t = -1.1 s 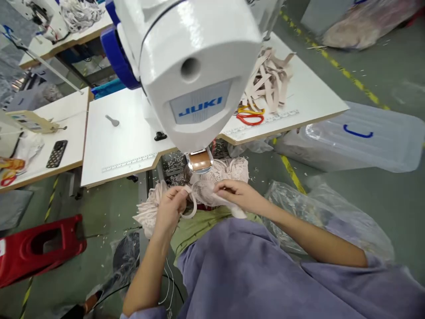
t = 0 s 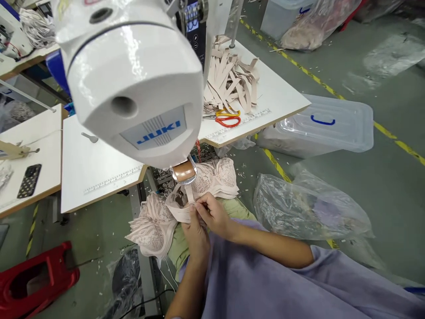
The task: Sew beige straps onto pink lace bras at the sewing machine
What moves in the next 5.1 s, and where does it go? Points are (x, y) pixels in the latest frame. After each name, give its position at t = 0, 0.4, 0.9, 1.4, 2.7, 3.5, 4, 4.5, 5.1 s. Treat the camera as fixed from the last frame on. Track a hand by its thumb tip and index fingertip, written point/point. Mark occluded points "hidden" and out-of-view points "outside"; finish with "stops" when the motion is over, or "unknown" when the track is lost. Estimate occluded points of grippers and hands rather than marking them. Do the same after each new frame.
pink lace bra with strap: (182, 206) (186, 208) (177, 200) (178, 203) (186, 195) (185, 193) (191, 195) (168, 181) (171, 178)
left hand: (190, 205)/(193, 201) (201, 213)/(199, 223) (189, 199)/(188, 198) (194, 205)/(195, 203) (200, 200)/(200, 203) (202, 194)/(199, 196) (155, 230)/(159, 188) (185, 194)/(185, 175) (189, 188)/(187, 166)
right hand: (197, 204)/(198, 205) (203, 216)/(201, 212) (199, 199)/(193, 200) (196, 202)/(196, 203) (208, 196)/(202, 194) (202, 196)/(201, 196) (197, 186)/(192, 188) unknown

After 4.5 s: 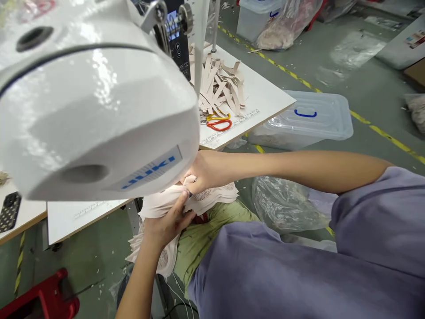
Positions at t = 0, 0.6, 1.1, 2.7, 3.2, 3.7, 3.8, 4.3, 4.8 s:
pink lace bra with strap: (166, 200) (169, 198) (168, 200) (175, 199) (173, 197) (172, 198) (187, 202) (204, 210) (197, 211)
left hand: (187, 211)/(185, 193) (190, 206)/(185, 184) (188, 209)/(188, 186) (193, 197)/(180, 178) (195, 199)/(181, 178) (200, 205)/(169, 189) (219, 217)/(194, 199) (201, 213)/(204, 226) (193, 213)/(199, 227)

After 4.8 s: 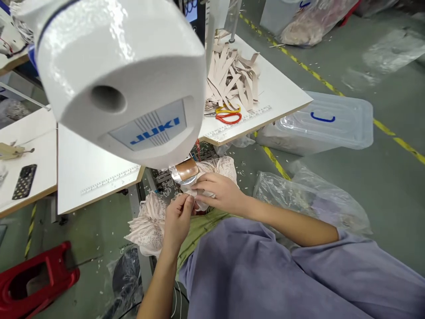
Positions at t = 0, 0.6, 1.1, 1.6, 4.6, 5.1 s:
pink lace bra with strap: (195, 195) (193, 205) (191, 204) (190, 203) (210, 215) (195, 212)
red and yellow scissors: (223, 115) (223, 115) (222, 115) (235, 146) (224, 103) (224, 103)
right hand: (197, 197)/(192, 189) (195, 199)/(185, 199) (227, 112)/(220, 113) (230, 148)/(228, 145) (210, 183)/(205, 187) (220, 197)/(221, 200)

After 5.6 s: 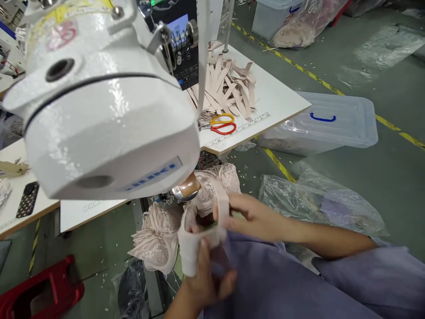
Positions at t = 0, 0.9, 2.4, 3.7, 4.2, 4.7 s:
pink lace bra with strap: (197, 237) (180, 205) (181, 200) (195, 206) (237, 246) (241, 168)
left hand: (225, 259)/(199, 237) (194, 207)/(183, 185) (195, 209)/(184, 188) (231, 228)/(204, 199) unknown

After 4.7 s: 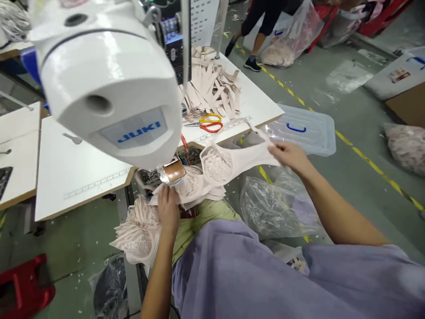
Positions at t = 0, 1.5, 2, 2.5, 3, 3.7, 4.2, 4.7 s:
pink lace bra with strap: (224, 163) (209, 179) stops
pink lace bra: (138, 236) (249, 211) (218, 205) (210, 213) (196, 185) (183, 201) (180, 191) (183, 190)
beige strap: hidden hidden (218, 86) (219, 171) (196, 153) (178, 170) hidden hidden
left hand: (171, 200)/(168, 190) (205, 179)/(208, 178) (202, 186)/(197, 184) (207, 188)/(210, 202) (182, 179)/(187, 168) (170, 183)/(171, 173) (174, 174)/(179, 167) (175, 171)/(180, 167)

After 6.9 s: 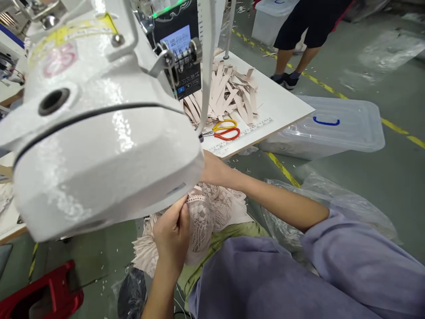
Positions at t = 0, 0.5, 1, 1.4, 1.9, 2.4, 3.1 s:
pink lace bra: (198, 223) (198, 222) (195, 224) (195, 220) (196, 223) (215, 229) (220, 220)
left hand: (183, 207)/(186, 195) (183, 203)/(184, 193) (176, 207)/(177, 198) (176, 205)/(177, 198) (176, 205)/(175, 201) (198, 218)/(202, 234) (175, 226)/(176, 222)
right hand: (185, 170)/(184, 169) (185, 167)/(184, 166) (180, 169)/(180, 167) (182, 168)/(181, 167) (185, 166)/(185, 166) (195, 167)/(196, 170) unknown

